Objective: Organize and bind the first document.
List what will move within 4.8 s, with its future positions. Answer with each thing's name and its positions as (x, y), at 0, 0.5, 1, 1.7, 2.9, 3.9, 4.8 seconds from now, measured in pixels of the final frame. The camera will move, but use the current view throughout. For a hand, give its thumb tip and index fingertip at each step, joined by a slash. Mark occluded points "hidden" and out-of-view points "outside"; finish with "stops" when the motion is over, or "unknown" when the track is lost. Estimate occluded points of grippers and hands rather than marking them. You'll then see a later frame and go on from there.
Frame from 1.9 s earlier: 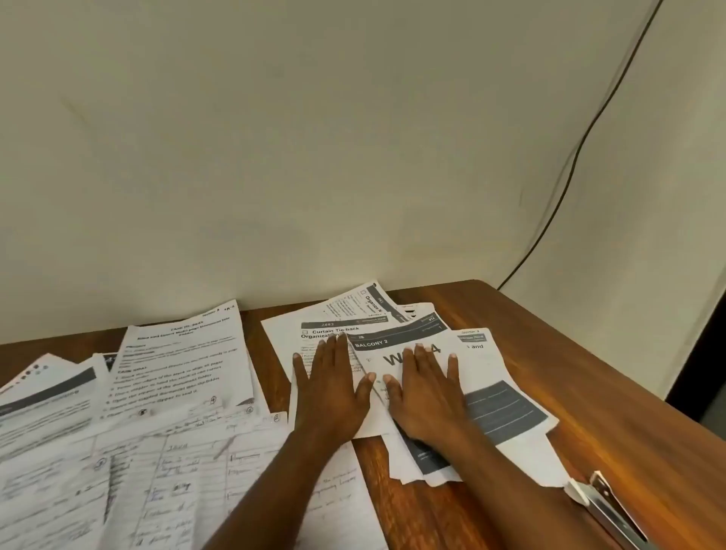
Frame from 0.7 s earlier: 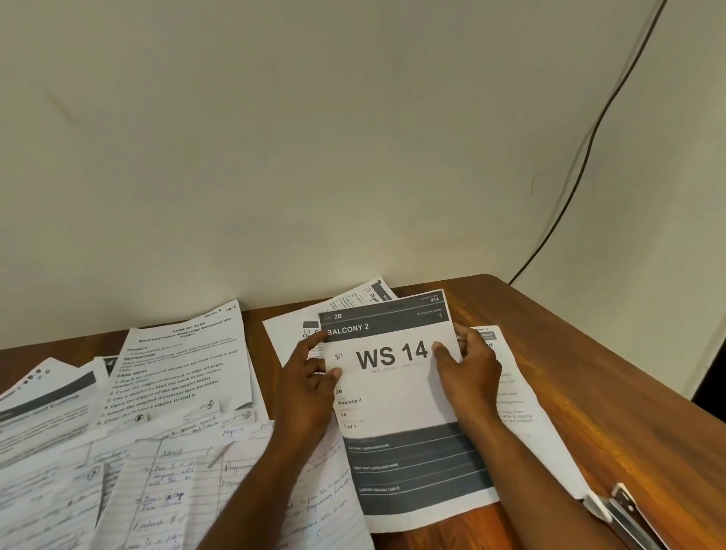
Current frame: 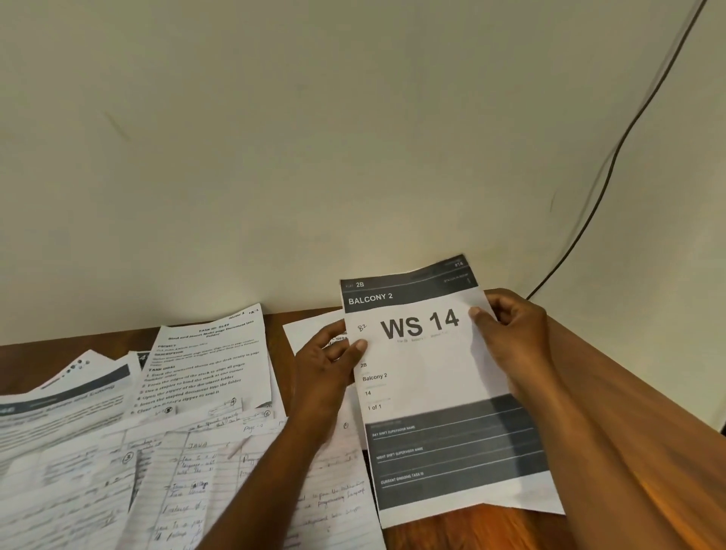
WS 14 cover sheet: (437, 383) (415, 374) (329, 444) (299, 478) (293, 470) (285, 471) (289, 476)
Charging Small Items printed sheet: (531, 492) (531, 492) (531, 492) (531, 492) (468, 465) (451, 477) (420, 530)
left hand: (365, 344)/(351, 327) (338, 316)/(337, 305) (284, 375)/(283, 362) (253, 403)/(249, 390) (247, 400)/(242, 389) stops
right hand: (473, 308)/(471, 300) (458, 298)/(458, 291) (368, 369)/(367, 357) (345, 402)/(344, 384) (377, 439)/(382, 403) (427, 395)/(450, 368) (380, 382)/(403, 364)

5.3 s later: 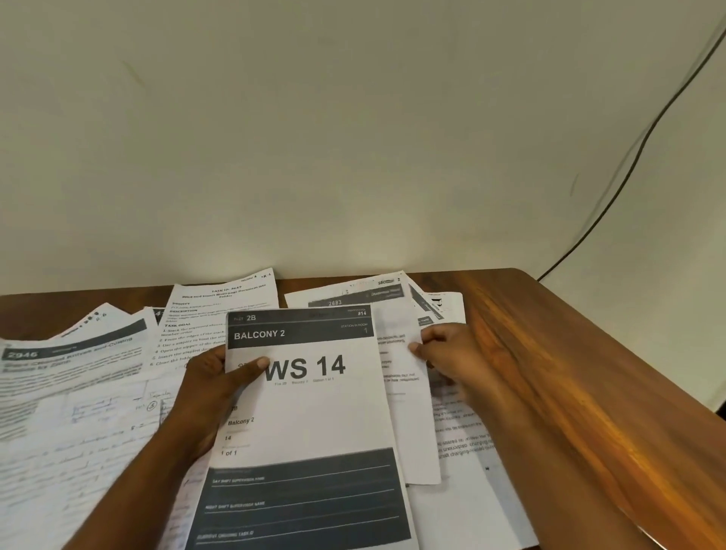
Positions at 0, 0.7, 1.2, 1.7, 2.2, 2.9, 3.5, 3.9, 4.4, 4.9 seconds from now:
Curtain Tie-back printed sheet: (400, 380) (402, 380) (430, 331) (405, 380) (400, 409) (395, 410) (390, 421) hidden hidden hidden
Charging Small Items printed sheet: (463, 459) (463, 459) (463, 459) (463, 459) (463, 459) (463, 459) (463, 459) (463, 459) (463, 459) (450, 437)
right hand: (413, 349)/(414, 349) (409, 349)/(407, 331) (462, 288)/(464, 287) (418, 320)/(417, 311) (371, 331)/(368, 317) (389, 325)/(384, 330) (381, 310)/(369, 333) (363, 344)/(353, 336) (365, 343)/(355, 340) (426, 362)/(459, 334)

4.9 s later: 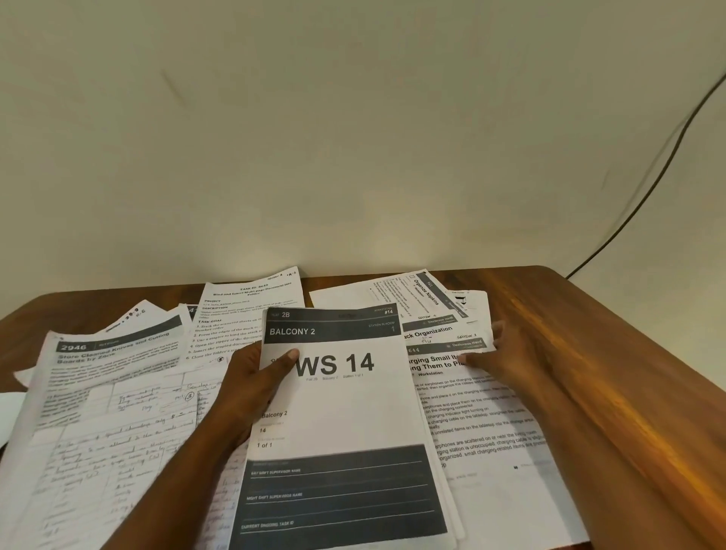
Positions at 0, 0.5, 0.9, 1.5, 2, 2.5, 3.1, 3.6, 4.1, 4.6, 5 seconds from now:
WS 14 cover sheet: (338, 424) (338, 425) (337, 425) (337, 425) (337, 425) (354, 419) (374, 412) (378, 370) (356, 315) (364, 271) (336, 298)
Charging Small Items printed sheet: (482, 437) (480, 424) (471, 418) (456, 388) (436, 387) (444, 391) hidden hidden hidden hidden hidden
left hand: (295, 351)/(294, 347) (295, 351)/(293, 348) (295, 351)/(294, 347) (296, 349)/(293, 344) (293, 348)/(294, 343) (309, 345)/(307, 342) (321, 349)/(320, 344) (324, 349)/(321, 331) (304, 320)/(305, 307) (314, 303)/(311, 289) (285, 307)/(283, 296)
right hand: (452, 362)/(486, 334) (471, 322)/(476, 323) (466, 317)/(470, 318) (443, 287)/(445, 290) (420, 288)/(412, 292) (413, 280)/(399, 292) (400, 304)/(410, 287) (429, 267)/(440, 246) (414, 285)/(415, 272) (429, 264)/(434, 250) (380, 340)/(381, 317)

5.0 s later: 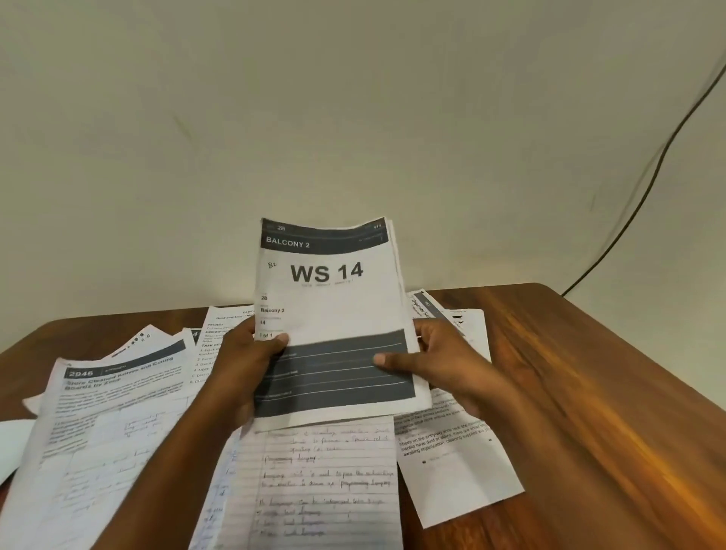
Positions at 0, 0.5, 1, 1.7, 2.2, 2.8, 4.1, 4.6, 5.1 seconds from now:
WS 14 cover sheet: (334, 321) (317, 327) (292, 298) (270, 294) (309, 313) (349, 379) (344, 431) stops
Shoe Rack Organization printed sheet: (448, 429) (448, 429) (448, 429) (448, 429) (448, 429) (448, 429) (463, 416) (463, 412) (472, 360)
handwritten lined sheet: (315, 485) (315, 485) (318, 492) (317, 487) outside stops
left hand: (285, 331)/(283, 319) (273, 345)/(272, 333) (254, 330)/(248, 313) (241, 322)/(222, 309) (265, 336)/(258, 317) (322, 357)/(316, 347) (305, 369)/(304, 364) stops
right hand: (375, 361)/(377, 338) (377, 435)/(368, 399) (387, 432)/(382, 382) (369, 424)/(370, 411) (399, 356)/(388, 369) (380, 354)/(385, 342) (451, 395)/(477, 362) (462, 376)/(477, 369) (505, 323)/(505, 326)

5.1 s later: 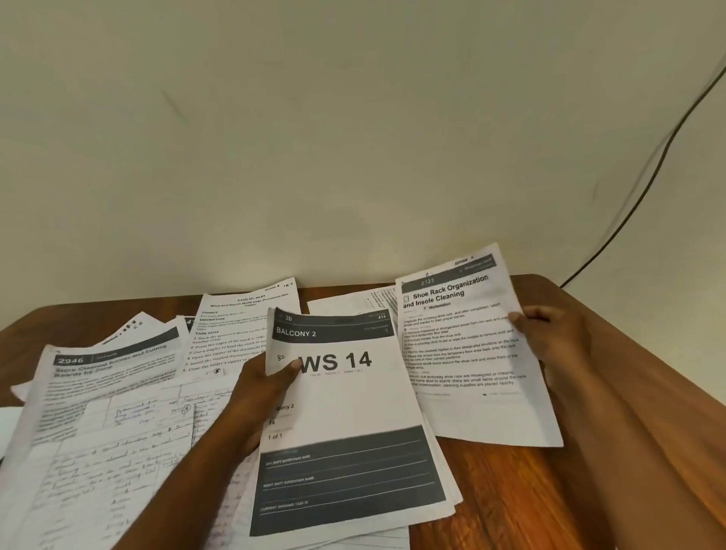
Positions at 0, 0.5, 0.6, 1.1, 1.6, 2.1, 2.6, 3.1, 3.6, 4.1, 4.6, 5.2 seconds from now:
WS 14 cover sheet: (340, 420) (338, 413) (336, 411) (337, 414) (339, 416) (342, 417) (345, 417) (348, 417) (348, 406) stops
Shoe Rack Organization printed sheet: (474, 349) (482, 326) (484, 323) (447, 325) (433, 376) (430, 393) (434, 418) hidden hidden hidden hidden hidden
Organize Napkins printed sheet: (363, 303) (363, 303) (363, 303) (363, 303) (363, 303) (363, 303) (363, 303) (363, 303) (363, 303) (363, 303) (416, 327) (416, 328)
sheet with diagrams and table: (470, 321) (470, 321) (470, 321) (470, 321) (470, 321) (470, 321) (470, 321) (470, 321) (470, 321) (470, 321) (459, 396) (455, 392)
left hand: (301, 358)/(302, 354) (297, 358)/(298, 354) (297, 358)/(297, 352) (298, 360)/(301, 353) (298, 358)/(302, 353) (301, 358)/(302, 347) (304, 359)/(302, 349) (309, 359)/(288, 331) (296, 353)/(290, 340) (296, 359)/(296, 346) stops
right hand: (506, 313)/(506, 316) (534, 294)/(538, 295) (534, 292)/(536, 292) (491, 306)/(491, 304) (440, 347)/(431, 339) (431, 362)/(413, 350) (414, 373)/(400, 364) (387, 371)/(383, 356) (392, 360)/(387, 338) (424, 350)/(424, 341) (435, 380)/(447, 354) (471, 378)/(489, 340)

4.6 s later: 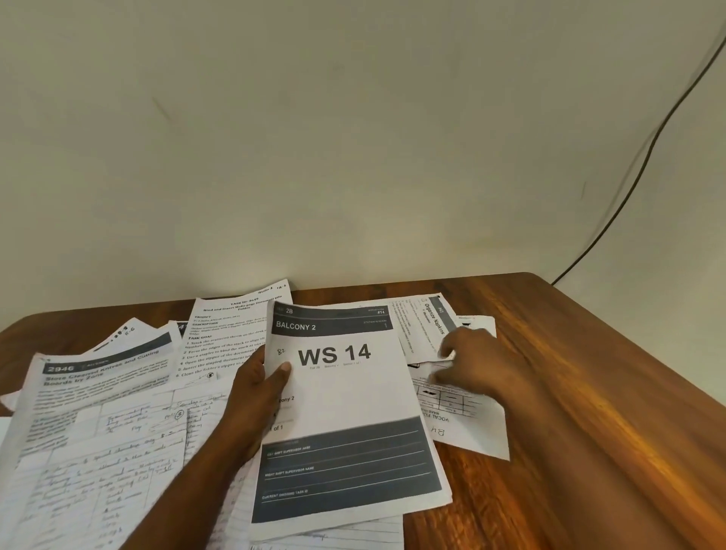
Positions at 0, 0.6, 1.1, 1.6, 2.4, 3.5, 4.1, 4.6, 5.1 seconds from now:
Organize Napkins printed sheet: (403, 329) (404, 329) (404, 328) (412, 321) (419, 344) (409, 303) (440, 328) (450, 393) (443, 400)
sheet with diagrams and table: (445, 397) (445, 392) (440, 390) (468, 393) (470, 412) stops
right hand: (428, 380)/(439, 353) (464, 377)/(481, 339) (468, 347)/(468, 344) (505, 347)/(500, 345) (473, 322)/(469, 364) (480, 306)/(486, 294) (489, 292)/(492, 283) (481, 319)/(480, 313) (457, 383)/(450, 351)

